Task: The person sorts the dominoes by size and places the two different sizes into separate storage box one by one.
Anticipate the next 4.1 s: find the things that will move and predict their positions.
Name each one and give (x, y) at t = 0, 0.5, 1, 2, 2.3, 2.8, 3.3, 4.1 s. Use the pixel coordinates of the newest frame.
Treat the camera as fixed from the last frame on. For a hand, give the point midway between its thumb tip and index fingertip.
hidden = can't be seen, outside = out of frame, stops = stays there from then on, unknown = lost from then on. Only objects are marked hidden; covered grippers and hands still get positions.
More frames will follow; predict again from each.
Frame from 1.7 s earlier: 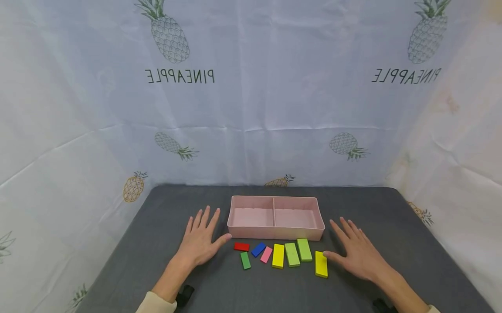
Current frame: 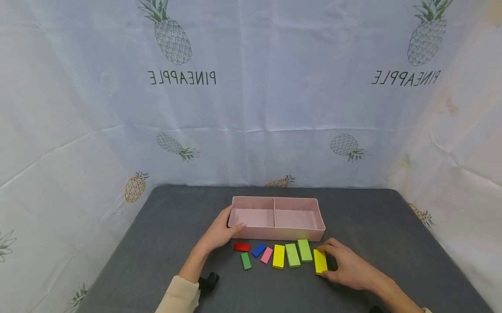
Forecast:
large yellow domino: (320, 262) (316, 248) (313, 230) (294, 208) (290, 207) (284, 213) (280, 217) (279, 220)
right hand: (318, 267) (316, 252) (313, 234) (294, 212) (290, 209) (282, 216) (279, 220) (280, 215)

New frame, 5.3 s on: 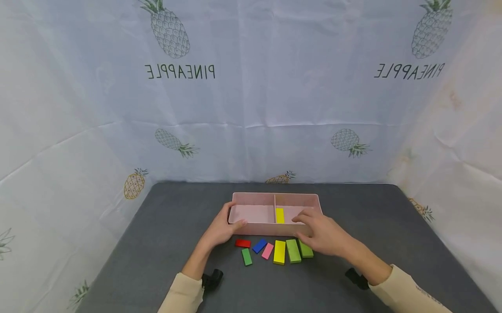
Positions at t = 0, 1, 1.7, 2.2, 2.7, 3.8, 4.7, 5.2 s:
large light green domino: (306, 250) (306, 248) (308, 253) (307, 250) (305, 235) (294, 206) (289, 212) (288, 215)
right hand: (296, 233) (302, 253) (304, 260) (301, 255) (299, 240) (289, 210) (283, 218) (281, 216)

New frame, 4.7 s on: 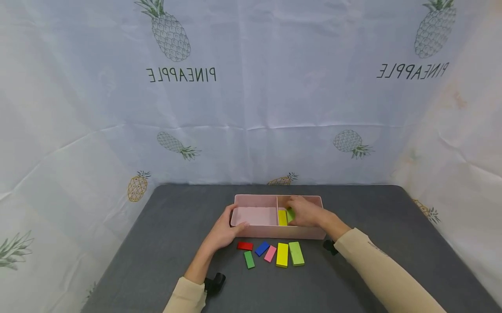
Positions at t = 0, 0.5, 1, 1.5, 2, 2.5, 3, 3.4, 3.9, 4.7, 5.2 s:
large light green domino: (296, 253) (296, 253) (296, 253) (296, 253) (296, 253) (296, 253) (296, 256) (297, 255) (299, 253) (300, 238) (299, 220)
right hand: (286, 220) (284, 219) (286, 216) (289, 228) (291, 244) (291, 257) (290, 263) (291, 260) (293, 259) (295, 242) (295, 224)

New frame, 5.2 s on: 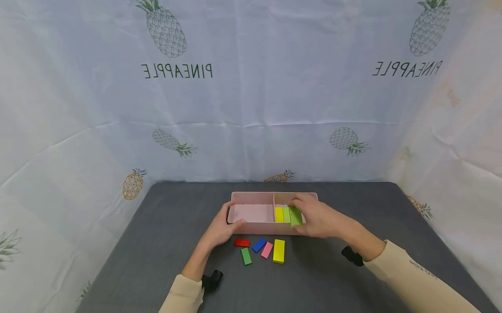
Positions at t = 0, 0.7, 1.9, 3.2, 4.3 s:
large light green domino: (296, 217) (295, 206) (295, 213) hidden (297, 215)
right hand: (292, 221) (291, 208) (292, 219) (285, 230) (275, 255)

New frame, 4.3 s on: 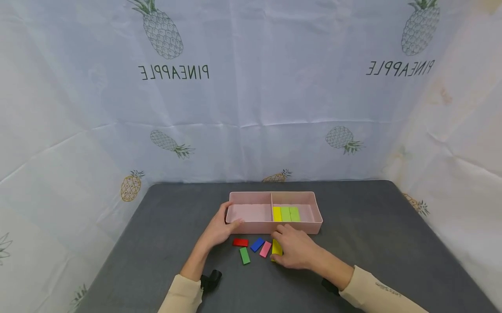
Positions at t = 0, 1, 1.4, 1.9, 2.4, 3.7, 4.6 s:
large yellow domino: (277, 247) (279, 249) (281, 243) (287, 231) (294, 216) (299, 207) (299, 211)
right hand: (272, 253) (275, 255) (277, 247) (282, 237) (289, 220) (296, 213) (297, 215)

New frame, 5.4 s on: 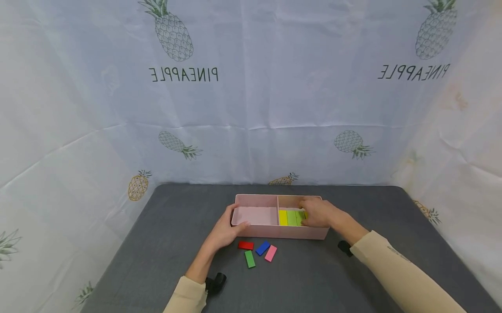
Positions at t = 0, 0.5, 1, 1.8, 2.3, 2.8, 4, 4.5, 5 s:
small red domino: (246, 246) (246, 246) (246, 246) (246, 246) (246, 246) (246, 246) (249, 247) (252, 250) (256, 242)
left hand: (241, 215) (242, 216) (242, 215) (242, 215) (235, 221) (234, 240) (249, 250) (255, 254) (259, 248)
right hand: (300, 219) (307, 213) (316, 211) (321, 217) stops

